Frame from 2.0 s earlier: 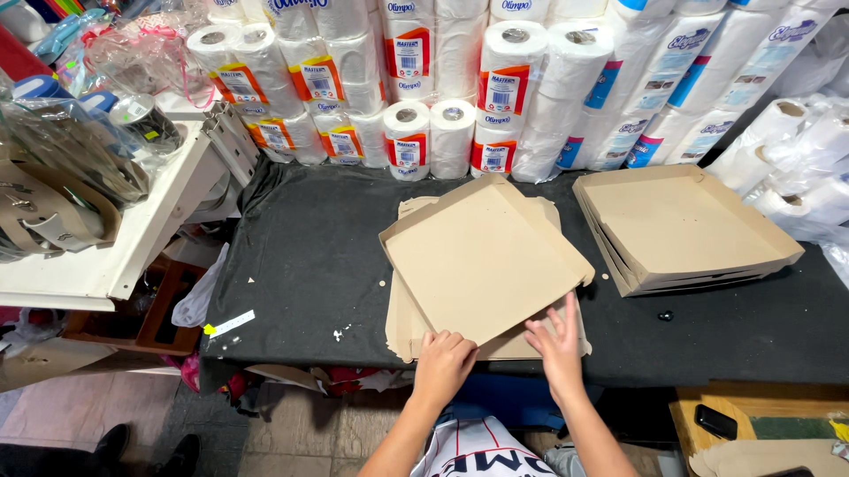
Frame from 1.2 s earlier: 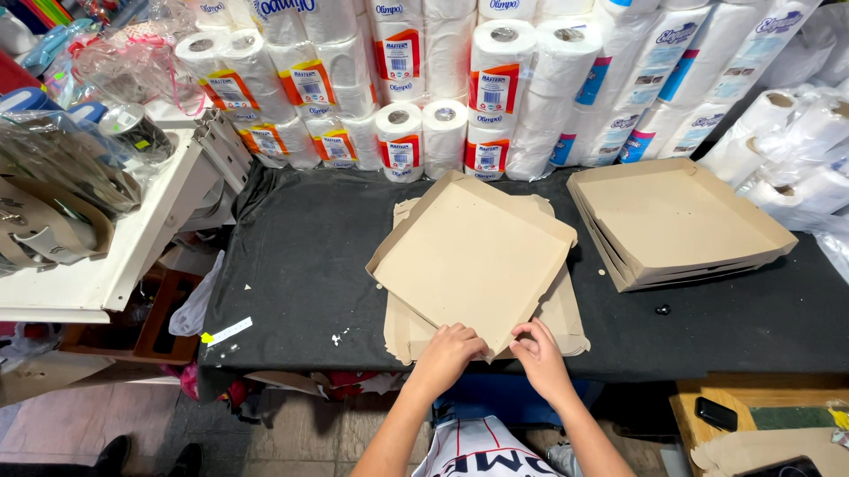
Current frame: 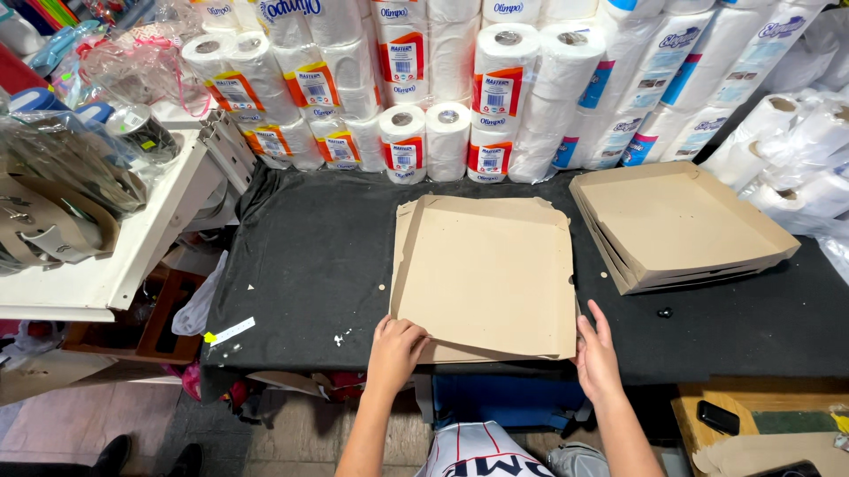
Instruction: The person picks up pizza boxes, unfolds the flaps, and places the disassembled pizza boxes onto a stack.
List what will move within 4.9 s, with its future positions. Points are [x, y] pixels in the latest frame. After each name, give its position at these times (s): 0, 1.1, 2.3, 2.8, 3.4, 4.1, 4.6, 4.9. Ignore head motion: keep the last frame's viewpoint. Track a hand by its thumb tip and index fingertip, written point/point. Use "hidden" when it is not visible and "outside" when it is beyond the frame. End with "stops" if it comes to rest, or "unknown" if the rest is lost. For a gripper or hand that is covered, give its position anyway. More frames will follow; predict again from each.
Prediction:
brown cardboard pizza box: [487, 280] [516, 271] [505, 281] [506, 297] [488, 317] [490, 306] [494, 352] [512, 275]
left hand: [427, 338]/[423, 341] [485, 375]/[481, 369] [475, 373]/[471, 350] [402, 348]/[412, 345] [383, 359]/[385, 360] [397, 324]/[347, 274] [381, 312]/[381, 304] [390, 300]/[379, 289]
right hand: [581, 318]/[588, 300] [550, 336]/[545, 325] [563, 331]/[559, 314] [591, 318]/[603, 294] [628, 298]/[584, 306] [564, 314]/[568, 285] [560, 295]/[556, 283] [575, 294]/[580, 282]

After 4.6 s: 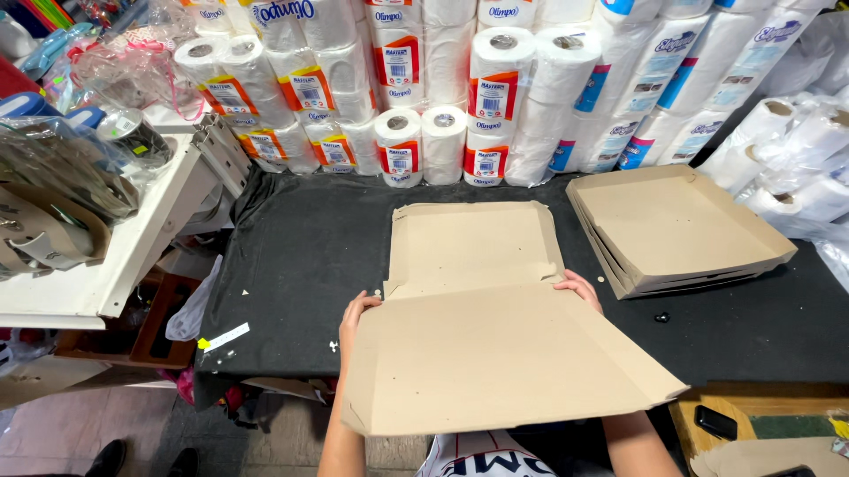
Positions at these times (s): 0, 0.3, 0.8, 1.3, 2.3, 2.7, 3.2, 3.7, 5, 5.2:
brown cardboard pizza box: [494, 355] [512, 278] [476, 240] [479, 277] [420, 330] stops
brown cardboard pizza box: [678, 221] [678, 221] [678, 221] [678, 221] [678, 221] [678, 221] [686, 214] [696, 212] [500, 253] [474, 264]
left hand: [380, 315]/[380, 307] [389, 303]/[378, 292] [401, 296]/[388, 305] [412, 313]/[389, 320] [484, 310]/[474, 304] [576, 295]/[569, 279] [634, 272]/[657, 269] [658, 264]/[666, 264] [524, 338]/[519, 338] [509, 348]/[501, 350]
right hand: [560, 298]/[557, 286] [575, 296]/[580, 285] [573, 288]/[578, 283] [549, 303]/[571, 300] [619, 299]/[622, 290] [653, 287]/[671, 272] [655, 281]/[655, 273] [656, 276]/[672, 272] [536, 356]/[544, 353] [520, 359]/[526, 355]

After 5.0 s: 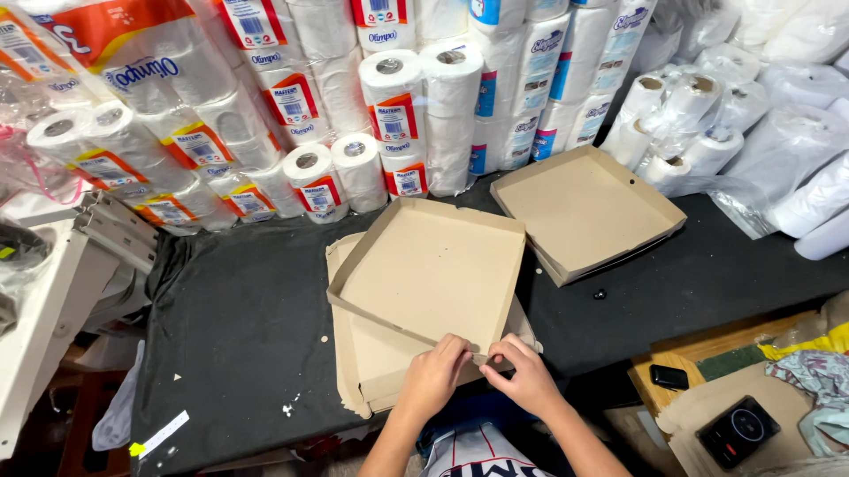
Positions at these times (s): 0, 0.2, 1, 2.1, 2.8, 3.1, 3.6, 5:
brown cardboard pizza box: [431, 273] [409, 289] [403, 295] [423, 297] [422, 294] [421, 295] [425, 299] [426, 291]
left hand: [468, 354]/[464, 356] [459, 366]/[452, 370] [449, 374]/[446, 375] [403, 408]/[406, 405] [431, 391]/[433, 390] [440, 395]/[432, 391] [376, 381]/[378, 374] [404, 402]/[420, 390]
right hand: [485, 368]/[491, 363] [471, 374]/[476, 369] [489, 361]/[480, 331] [514, 315]/[535, 290] [463, 368]/[480, 329] [476, 370]/[481, 328] [508, 345]/[508, 309] [436, 402]/[433, 390]

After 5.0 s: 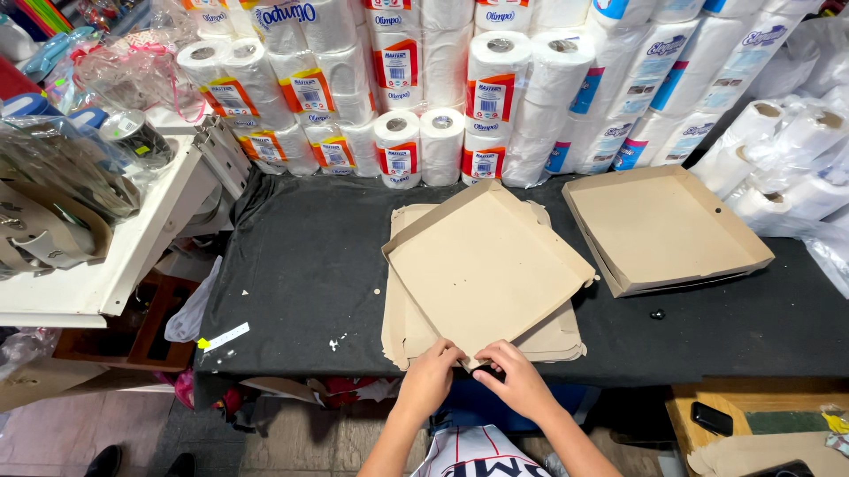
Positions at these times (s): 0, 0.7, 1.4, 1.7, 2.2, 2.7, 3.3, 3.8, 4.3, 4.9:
brown cardboard pizza box: [486, 269] [485, 271] [483, 276] [476, 272] [488, 271] [490, 271] [493, 281] [497, 307] [500, 312] [492, 304]
left hand: [444, 365]/[461, 359] [459, 358]/[460, 363] [409, 340]/[405, 335] [422, 344]/[415, 348] [477, 369]/[475, 369] [459, 363]/[470, 365] [438, 347]/[439, 339] [386, 346]/[393, 319] [387, 341]/[394, 322] [378, 321]/[365, 315]
right hand: [476, 372]/[474, 362] [478, 381]/[485, 373] [569, 327]/[561, 344] [561, 328]/[561, 313] [498, 354]/[495, 346] [505, 354]/[502, 359] [544, 346]/[549, 360] [594, 334]/[598, 350] [608, 320]/[610, 338] [647, 311]/[624, 325]

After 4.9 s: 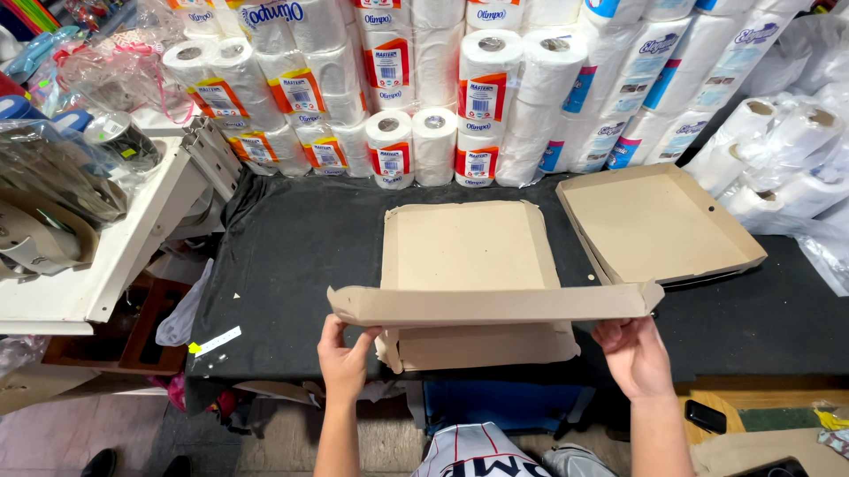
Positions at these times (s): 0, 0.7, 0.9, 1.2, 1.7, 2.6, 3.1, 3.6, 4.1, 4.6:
brown cardboard pizza box: [491, 307] [469, 270] [478, 262] [482, 224] [474, 276] stops
brown cardboard pizza box: [659, 225] [659, 225] [659, 225] [659, 225] [659, 225] [659, 225] [659, 225] [672, 216] [664, 218] [577, 225]
left hand: [376, 325]/[362, 319] [391, 327]/[381, 316] [388, 321]/[381, 312] [387, 314]/[375, 320] [402, 319]/[391, 321] [432, 312]/[417, 303] [529, 306]/[522, 294] [607, 293]/[614, 269] [616, 281]/[626, 261] [576, 308]/[570, 311]
right hand: [647, 314]/[624, 328] [536, 315]/[549, 291] [550, 313]/[558, 296] [575, 300]/[582, 293] [553, 309]/[564, 310] [575, 314]/[585, 306] [617, 308]/[626, 300] [623, 283]/[627, 279] [636, 294]/[638, 294] [596, 322]/[590, 323]

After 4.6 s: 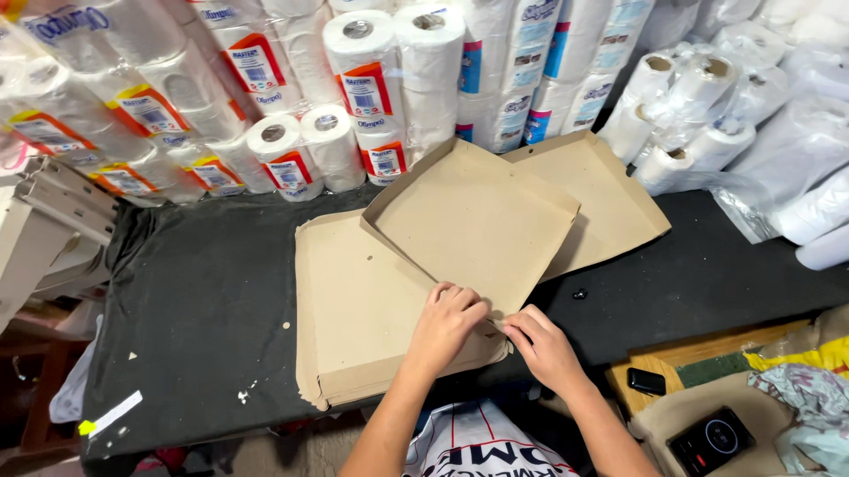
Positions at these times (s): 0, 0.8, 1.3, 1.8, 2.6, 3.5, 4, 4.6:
brown cardboard pizza box: [472, 225] [374, 307] [379, 306] [390, 298] [381, 298] [377, 298] [383, 306] [374, 302]
left hand: [483, 314]/[477, 319] [454, 361]/[453, 363] [449, 369]/[436, 366] [347, 395]/[344, 395] [330, 396]/[344, 385] [388, 396]/[379, 394] [350, 376]/[351, 375] [360, 380]/[361, 380]
right hand: [506, 325]/[501, 326] [475, 350]/[470, 333] [487, 342]/[483, 321] [506, 314]/[503, 297] [339, 408]/[340, 393] [392, 415]/[396, 418] [461, 406]/[463, 412] [431, 389]/[424, 372]

